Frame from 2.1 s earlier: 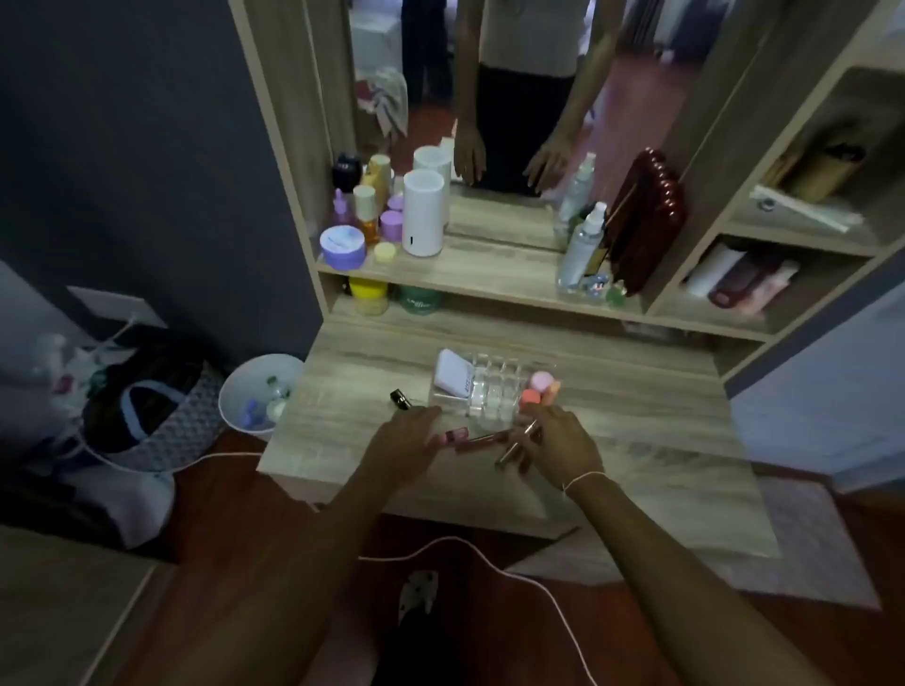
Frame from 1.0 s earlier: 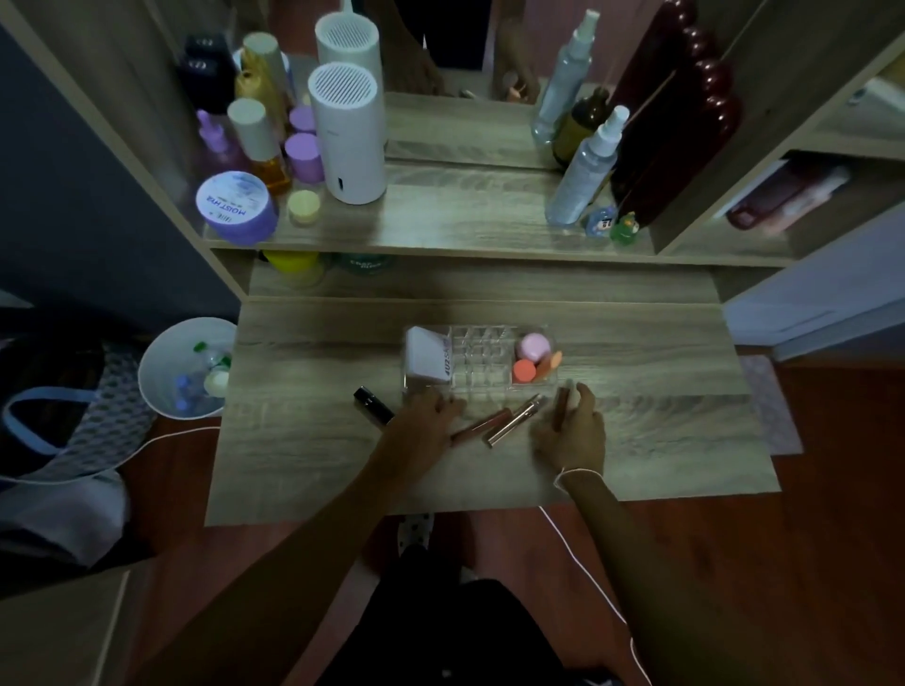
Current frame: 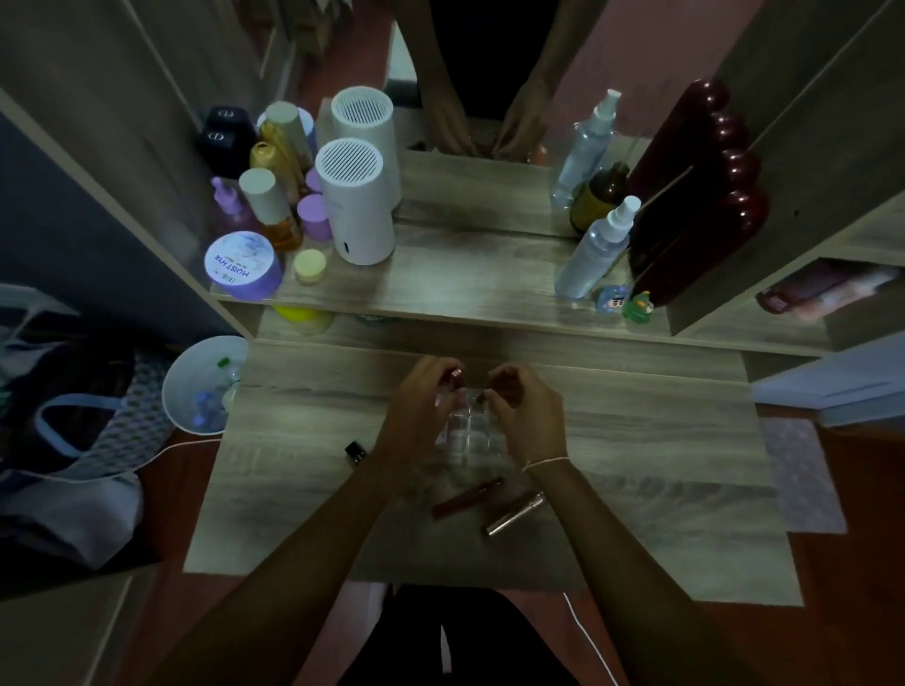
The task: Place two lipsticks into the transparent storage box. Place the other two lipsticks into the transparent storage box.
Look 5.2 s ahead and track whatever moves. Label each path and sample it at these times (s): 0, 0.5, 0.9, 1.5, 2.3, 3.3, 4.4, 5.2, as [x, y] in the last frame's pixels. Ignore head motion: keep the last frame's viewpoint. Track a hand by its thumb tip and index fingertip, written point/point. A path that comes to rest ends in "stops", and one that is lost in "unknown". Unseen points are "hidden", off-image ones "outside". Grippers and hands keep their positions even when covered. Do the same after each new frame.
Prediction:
brown lipstick: [496, 383] [490, 389] [489, 392] stops
dark red lipstick: [468, 498] [468, 498] [468, 498] [468, 498] [489, 487] [543, 499] [520, 403] [509, 395]
shiny rose-gold lipstick: [515, 513] [515, 513] [515, 513] [515, 513] [515, 513] [482, 499] [456, 408] [466, 406]
left hand: [458, 392]/[461, 370] [458, 399]/[469, 377] [458, 406]/[467, 383] [465, 404]/[464, 376] [494, 479]/[497, 467] [487, 515]/[480, 495] [461, 411]/[452, 397] [471, 411]/[462, 399]
right hand: [488, 397]/[491, 376] [489, 409]/[485, 389] [487, 410]/[484, 391] [486, 412]/[484, 390] [575, 432]/[585, 418] [534, 509]/[534, 486] [539, 412]/[545, 393] [514, 401]/[513, 385]

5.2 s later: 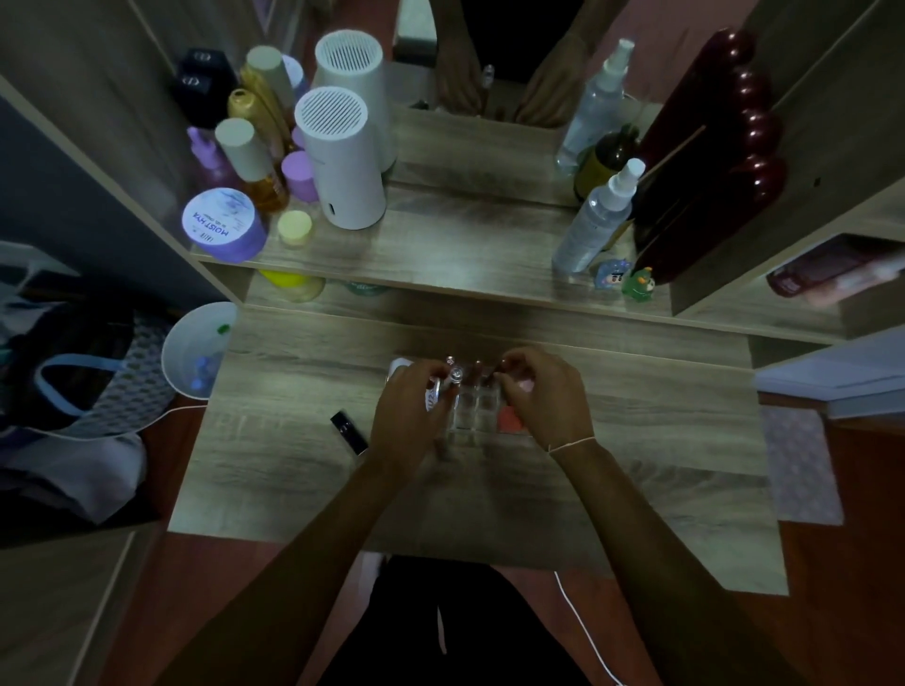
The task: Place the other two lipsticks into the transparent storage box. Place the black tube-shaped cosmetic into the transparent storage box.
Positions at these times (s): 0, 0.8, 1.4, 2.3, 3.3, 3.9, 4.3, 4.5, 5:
black cosmetic tube: [349, 433] [349, 433] [349, 433] [354, 423] [503, 410] [485, 393] [486, 390] stops
left hand: [458, 386]/[450, 373] [447, 399]/[444, 389] [449, 396]/[438, 379] [296, 461]/[261, 429] [392, 464]/[372, 423] [402, 463]/[384, 427] stops
right hand: [502, 377]/[502, 361] [493, 381]/[495, 365] [494, 388]/[504, 357] [332, 429]/[338, 407] [477, 429]/[488, 415] [464, 416]/[475, 394] [467, 412]/[472, 392] [467, 410]/[466, 391] [474, 417]/[471, 397]

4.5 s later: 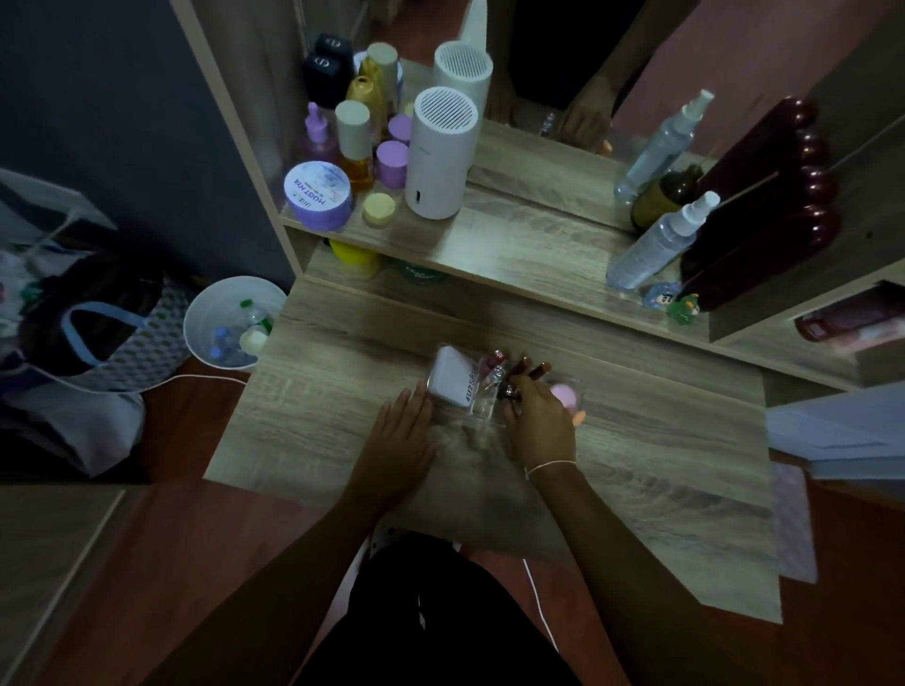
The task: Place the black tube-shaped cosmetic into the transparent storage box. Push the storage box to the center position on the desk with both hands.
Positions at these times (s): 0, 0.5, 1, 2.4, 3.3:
transparent storage box: [502, 392] [502, 392] [502, 392] [576, 391] [664, 400]
left hand: [437, 446]/[423, 411] [439, 446]/[423, 406] [434, 441]/[418, 400] [491, 433]/[492, 388] [579, 438]/[580, 398]
right hand: [509, 402]/[509, 384] [516, 409]/[514, 390] [533, 436]/[532, 419] [593, 461]/[630, 440] [687, 461]/[716, 434]

